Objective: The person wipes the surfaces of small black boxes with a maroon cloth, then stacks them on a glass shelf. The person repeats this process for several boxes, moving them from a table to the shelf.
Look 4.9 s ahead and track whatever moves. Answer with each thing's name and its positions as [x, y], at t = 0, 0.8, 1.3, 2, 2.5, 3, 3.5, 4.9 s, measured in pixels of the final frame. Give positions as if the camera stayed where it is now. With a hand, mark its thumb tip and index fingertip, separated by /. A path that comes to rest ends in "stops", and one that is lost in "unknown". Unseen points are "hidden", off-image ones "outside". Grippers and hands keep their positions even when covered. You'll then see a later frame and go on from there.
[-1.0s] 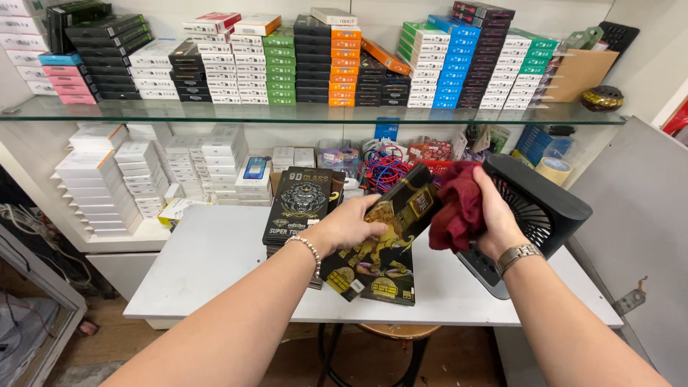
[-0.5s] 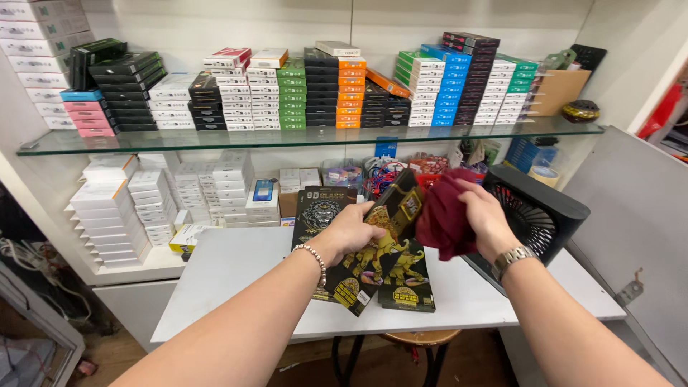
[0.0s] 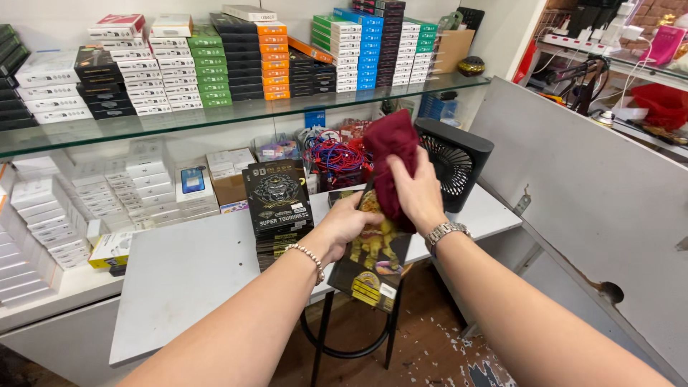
bunch of black and gold boxes: [376, 247] [393, 216] [393, 215] [398, 198] [360, 184] [408, 197] [376, 184] [178, 248]
maroon cloth: [391, 156] [445, 190] [397, 178] [440, 182] [439, 166] [444, 161] [419, 178] [236, 235]
left hand: [383, 217]/[386, 202] [402, 205]/[402, 186] [365, 171]/[382, 180] [388, 163]/[391, 168] [347, 178]/[348, 189] [397, 174]/[402, 182] [373, 153]/[377, 150] [143, 234]/[145, 230]
right hand: [393, 162]/[411, 149] [457, 158]/[437, 165] [402, 155]/[400, 151] [437, 168]/[438, 167] [431, 170]/[454, 156] [445, 145]/[418, 160] [417, 171]/[409, 166] [213, 229]/[235, 207]

